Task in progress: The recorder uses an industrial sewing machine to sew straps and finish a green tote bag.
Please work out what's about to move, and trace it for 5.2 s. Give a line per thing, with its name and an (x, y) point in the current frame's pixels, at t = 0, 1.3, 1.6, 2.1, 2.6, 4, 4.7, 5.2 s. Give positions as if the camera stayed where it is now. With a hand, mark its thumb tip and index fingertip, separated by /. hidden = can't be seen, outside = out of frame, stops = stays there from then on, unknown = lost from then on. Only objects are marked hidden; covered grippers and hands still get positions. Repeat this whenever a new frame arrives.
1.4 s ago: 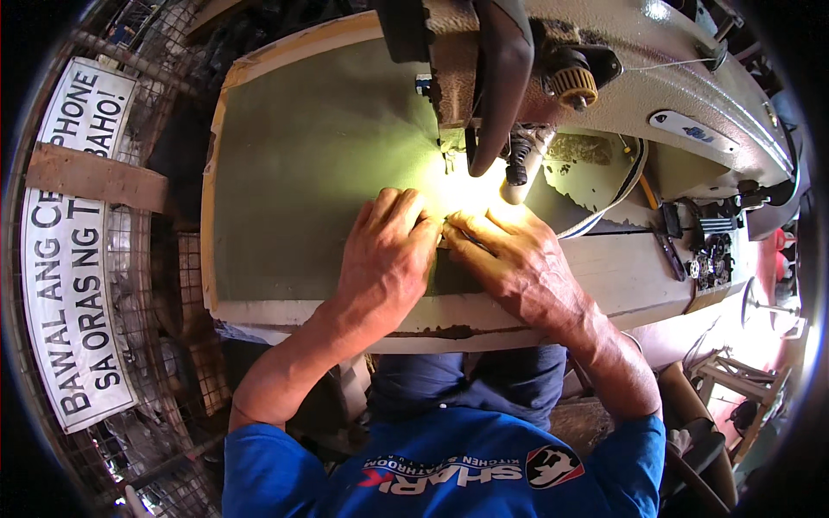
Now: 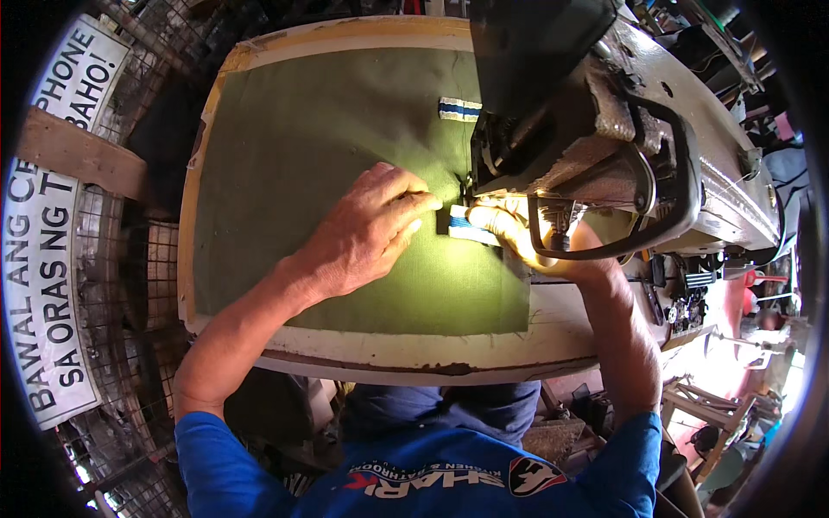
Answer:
olive green fabric panel: (350, 188) (357, 188) (364, 185) (370, 184) (364, 188) (376, 189) (373, 190) (367, 189)
left hand: (415, 221)/(433, 204) (420, 242)/(451, 228) (421, 247)/(449, 227) (429, 251)/(456, 228) (444, 246)/(462, 231) (448, 236)/(456, 221) (444, 235)/(465, 218) (438, 239)/(459, 220)
right hand: (496, 241)/(492, 227) (484, 223)/(476, 212) (520, 228)/(522, 197) (508, 238)/(514, 208) (492, 236)/(494, 214) (494, 238)/(497, 225) stops

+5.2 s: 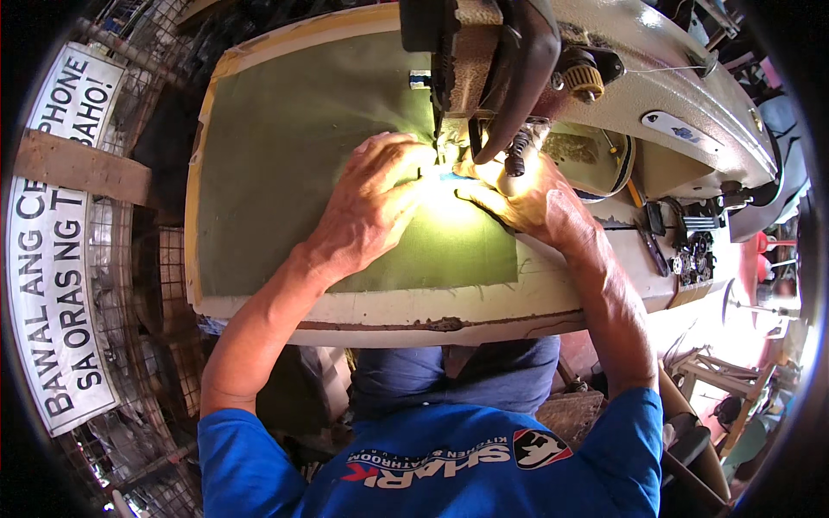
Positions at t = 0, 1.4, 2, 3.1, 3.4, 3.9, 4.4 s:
right hand: (481, 195)/(482, 183) (483, 193)/(489, 185) (488, 202)/(494, 198) (483, 193)/(483, 177) (479, 191)/(478, 176) (486, 200)/(490, 191) (487, 193)/(487, 181)

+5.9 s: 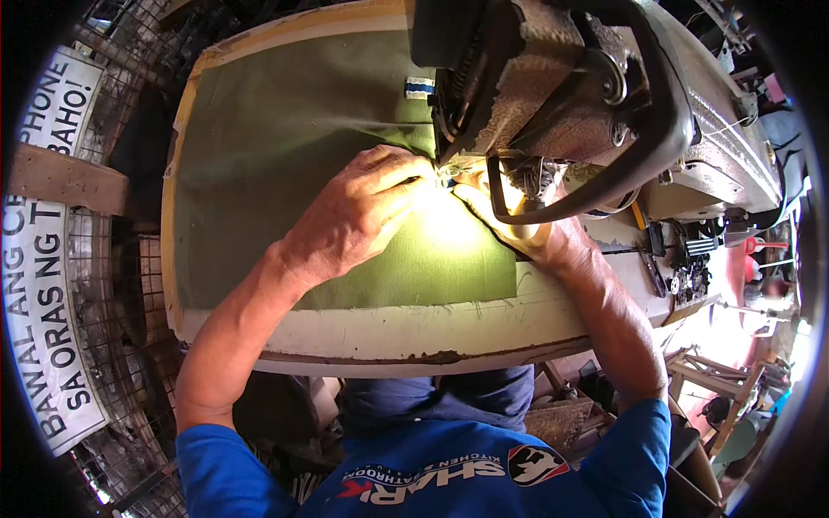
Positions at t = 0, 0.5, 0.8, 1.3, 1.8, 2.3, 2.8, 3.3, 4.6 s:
olive green fabric panel: (337, 168) (335, 167) (337, 153) (335, 153) (334, 153) (346, 241) (393, 284) (402, 282) (390, 273)
white and blue striped strap: (449, 183) (445, 182) (450, 177) (451, 171) (575, 191) (375, 98) (363, 105) (362, 101) (357, 96)
sewing machine handwheel: (781, 175) (781, 175) (781, 175) (783, 178) (779, 184) (786, 194) stops
left hand: (410, 211)/(429, 190) (405, 214)/(430, 191) (405, 202)/(429, 184) (403, 195)/(427, 180) (402, 197)/(425, 176) (399, 226)/(421, 194) (435, 258)/(433, 204) (420, 237)/(427, 199) (414, 218)/(436, 194)
right hand: (485, 211)/(486, 195) (481, 211)/(477, 189) (493, 216)/(497, 209) unknown

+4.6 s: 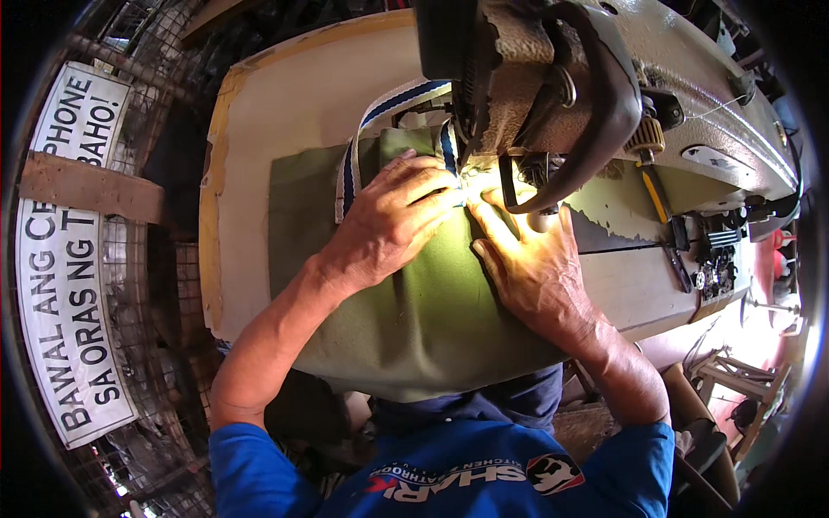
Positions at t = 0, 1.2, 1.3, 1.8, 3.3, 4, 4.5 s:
olive green fabric panel: (421, 272) (426, 255) (426, 254) (426, 250) (551, 275) (544, 253) (536, 255)
white and blue striped strap: (382, 106) (378, 95) (379, 94) (380, 91) (298, 158) (263, 215) (257, 232)
left hand: (442, 219)/(461, 196) (432, 202)/(446, 188) (433, 202)/(447, 187) (447, 223)/(450, 190) (449, 222)/(456, 193) (440, 205)/(452, 188) (438, 214)/(454, 193)
right hand: (488, 248)/(482, 207) (773, 112)/(765, 87) (774, 113)/(766, 91) unknown

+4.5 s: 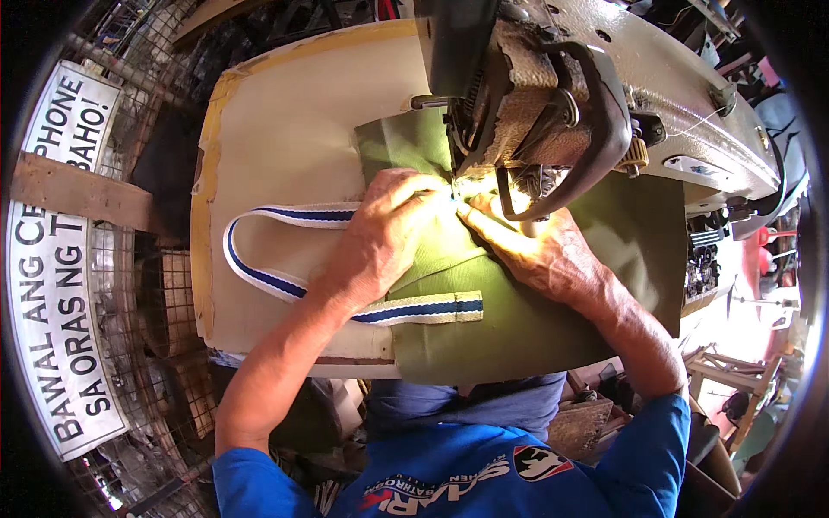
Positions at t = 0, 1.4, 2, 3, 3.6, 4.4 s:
olive green fabric panel: (525, 259) (530, 248) (528, 247) (471, 189) (453, 175) (449, 164)
white and blue striped strap: (253, 240) (252, 217) (251, 216) (392, 347) (466, 359) (474, 357)
sewing machine handwheel: (780, 168) (771, 145) (779, 174) (778, 167) stops
left hand: (430, 222)/(446, 200) (422, 213)/(446, 185) (419, 202)/(444, 177) (401, 236)/(381, 178) (440, 241)/(443, 207) (439, 241)/(447, 200)
right hand: (496, 234)/(470, 206) (760, 107)/(756, 93) (766, 197)/(775, 183) (541, 210)/(541, 190) (500, 248)/(484, 219) (497, 235)/(512, 225)

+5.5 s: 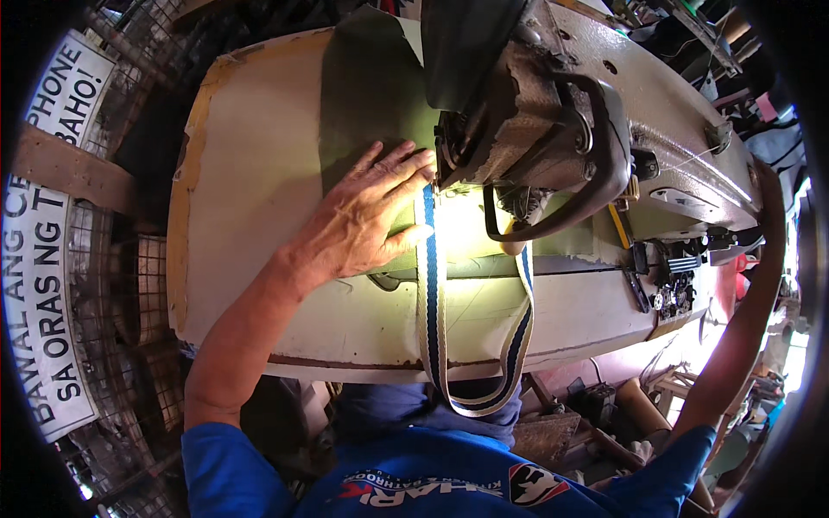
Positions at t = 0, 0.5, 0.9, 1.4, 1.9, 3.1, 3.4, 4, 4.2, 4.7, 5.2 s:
olive green fabric panel: (434, 168) (436, 165) (354, 187) (349, 213) (338, 209) (348, 193) (348, 191) (347, 201) (348, 202) (344, 204) (344, 197)
white and blue striped strap: (453, 363) (453, 369) (517, 302) (568, 223) (570, 222) (570, 205) stops
left hand: (420, 229)/(426, 172) (412, 161)/(430, 134) (376, 232)/(357, 172) (422, 253)/(432, 214) (414, 257)/(434, 215) (413, 233)/(428, 196) (412, 231)/(429, 194) (416, 229)/(427, 197) (414, 226)/(427, 198) (416, 239)/(430, 206) (412, 231)/(421, 174)
right hand: (753, 184)/(752, 160) (731, 283)/(731, 262) (583, 243)/(575, 209) (469, 252)/(457, 222) (471, 257)/(462, 233) (651, 278)/(678, 259) (653, 278)/(677, 259) (654, 278)/(668, 259) (652, 279)/(662, 260) (726, 253)/(750, 240) (744, 152)/(749, 141)

